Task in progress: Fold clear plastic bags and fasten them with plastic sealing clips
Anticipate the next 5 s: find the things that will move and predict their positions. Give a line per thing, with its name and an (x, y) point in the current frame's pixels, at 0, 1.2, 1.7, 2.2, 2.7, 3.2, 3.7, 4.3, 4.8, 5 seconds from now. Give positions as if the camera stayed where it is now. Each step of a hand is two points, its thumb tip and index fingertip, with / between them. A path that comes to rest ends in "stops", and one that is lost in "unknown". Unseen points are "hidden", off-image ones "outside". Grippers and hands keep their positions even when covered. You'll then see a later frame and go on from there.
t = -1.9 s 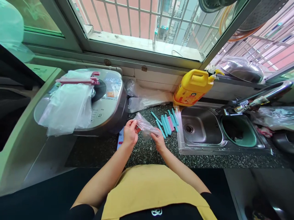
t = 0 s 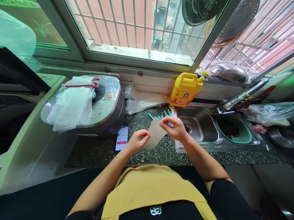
folded clear plastic bag: (155, 133) (157, 127) (156, 125) (156, 128) (153, 132) (154, 131) (147, 136) (147, 132) (147, 137) (148, 136)
pink sealing clip: (165, 123) (165, 123) (165, 123) (165, 123) (165, 123) (165, 123) (165, 123) (168, 122) (152, 130) (152, 126)
right hand: (159, 124)/(160, 127) (160, 120)/(160, 123) (157, 120)/(158, 121) (158, 121)/(157, 122) (157, 126)/(156, 120) (160, 126)/(157, 128) (159, 137)/(158, 136) (168, 126)/(169, 126) (157, 136)/(157, 136) (156, 134)/(155, 135)

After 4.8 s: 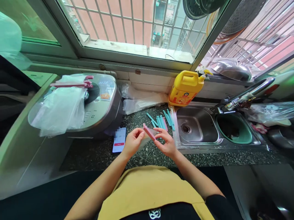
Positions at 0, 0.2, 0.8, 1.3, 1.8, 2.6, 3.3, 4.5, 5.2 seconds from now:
folded clear plastic bag: (145, 140) (146, 140) (136, 145) (141, 148) (142, 151) (143, 140) (145, 141) (144, 138) (143, 137)
pink sealing clip: (149, 133) (149, 131) (146, 135) (141, 148) (140, 148) (155, 128) (151, 131) (152, 141) (149, 137)
left hand: (146, 132)/(144, 135) (144, 136)/(143, 129) (136, 136)/(141, 138) (141, 136)/(142, 145) (139, 135)/(141, 143) (144, 141)/(144, 145) (144, 137)/(143, 133) (142, 133)/(142, 134) (142, 134)/(142, 136)
right hand: (156, 140)/(155, 140) (154, 138)/(153, 138) (156, 139)/(154, 138) (155, 145)/(151, 142) (156, 145)/(151, 142) (160, 130)/(160, 131) (154, 131)/(154, 130) (159, 139)/(155, 139) (158, 143)/(157, 141)

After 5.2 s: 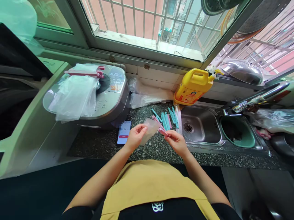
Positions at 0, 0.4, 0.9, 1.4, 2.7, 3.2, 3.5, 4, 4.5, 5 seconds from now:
folded clear plastic bag: (150, 130) (155, 128) (154, 132) (141, 136) (153, 132) (152, 143) (153, 139) (154, 133) (155, 132) (157, 131)
pink sealing clip: (162, 129) (158, 129) (161, 126) (153, 123) (174, 117) (167, 123) (171, 118) (169, 120) (167, 121) (173, 115)
left hand: (149, 128)/(148, 130) (150, 131)/(152, 133) (151, 132)/(152, 133) (139, 128)/(139, 130) (148, 135)/(149, 136) (151, 135)/(152, 137) (152, 131)/(150, 134) (155, 133)/(151, 125) (153, 127)/(151, 128) (157, 130)/(154, 128)
right hand: (164, 137)/(162, 136) (164, 136)/(161, 131) (163, 135)/(162, 133) (155, 129)/(154, 128) (172, 129)/(172, 128) (164, 132)/(165, 135) (168, 129)/(170, 130) (161, 130)/(164, 130) (159, 132)/(162, 131) (163, 127)/(167, 126)

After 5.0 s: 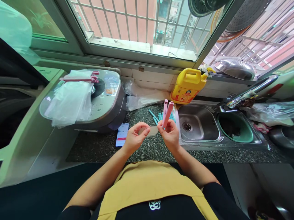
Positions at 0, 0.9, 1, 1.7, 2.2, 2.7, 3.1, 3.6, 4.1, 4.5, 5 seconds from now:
folded clear plastic bag: (152, 131) (148, 129) (148, 129) (150, 133) (150, 131) (150, 131) (154, 134) (154, 137) stops
pink sealing clip: (167, 114) (158, 125) (157, 125) (153, 123) (152, 121) (153, 121) (155, 131) (156, 131) (156, 131) (156, 133) (158, 133)
right hand: (158, 126)/(162, 125) (165, 132)/(164, 130) (165, 131)/(163, 129) (162, 129)/(163, 125) (160, 126)/(161, 119) (160, 125)/(160, 122) (162, 133)/(162, 130) (162, 135)/(162, 131) (163, 134)/(162, 131) (163, 136)/(162, 133) (164, 136)/(164, 134)

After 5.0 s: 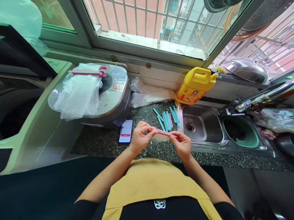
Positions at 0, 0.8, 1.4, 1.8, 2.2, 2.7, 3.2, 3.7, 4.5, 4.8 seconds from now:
folded clear plastic bag: (160, 137) (159, 130) (156, 131) (155, 124) (151, 120) (149, 121) (135, 118) (79, 84) (84, 89) (82, 88)
pink sealing clip: (163, 133) (165, 118) (160, 122) (157, 113) (150, 105) (153, 111) (135, 108) (80, 55) (87, 70) (87, 68)
left hand: (157, 131)/(156, 131) (155, 135)/(155, 138) (154, 126)/(156, 116) (155, 115)/(154, 115) (148, 108)/(148, 109) (150, 112)/(150, 114) (135, 114)/(136, 104) (67, 87)/(68, 80) (88, 102)/(94, 97) (95, 115)/(99, 110)
right hand: (169, 136)/(169, 133) (174, 122)/(174, 119) (164, 123)/(164, 120) (159, 128)/(160, 120) (162, 127)/(160, 130) (156, 121)/(156, 119) (149, 108)/(149, 106) (92, 57)/(100, 64) (95, 68)/(100, 71) (101, 68)/(106, 69)

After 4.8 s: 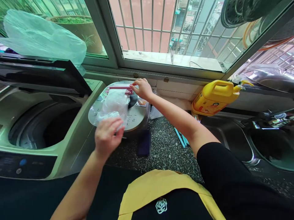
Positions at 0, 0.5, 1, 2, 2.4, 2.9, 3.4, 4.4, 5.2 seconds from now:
clear plastic bag: hidden (165, 111) (165, 111) (181, 115) (186, 124) (186, 147) (183, 148) (187, 156) (180, 137)
left hand: (126, 130)/(129, 125) (155, 146)/(155, 140) (171, 128)/(172, 127) (182, 113)/(180, 115) (186, 121)/(182, 126) (192, 151)/(180, 153) (172, 147)/(168, 149) (168, 145)/(166, 135) (182, 133)/(174, 135)
right hand: (129, 87)/(132, 87) (179, 112)/(178, 112) (187, 114)/(184, 114) (186, 112)/(185, 114) (193, 124)/(194, 118) (202, 150)/(201, 150) (213, 149)/(211, 150) (229, 144)/(225, 143) (209, 152)/(192, 149)

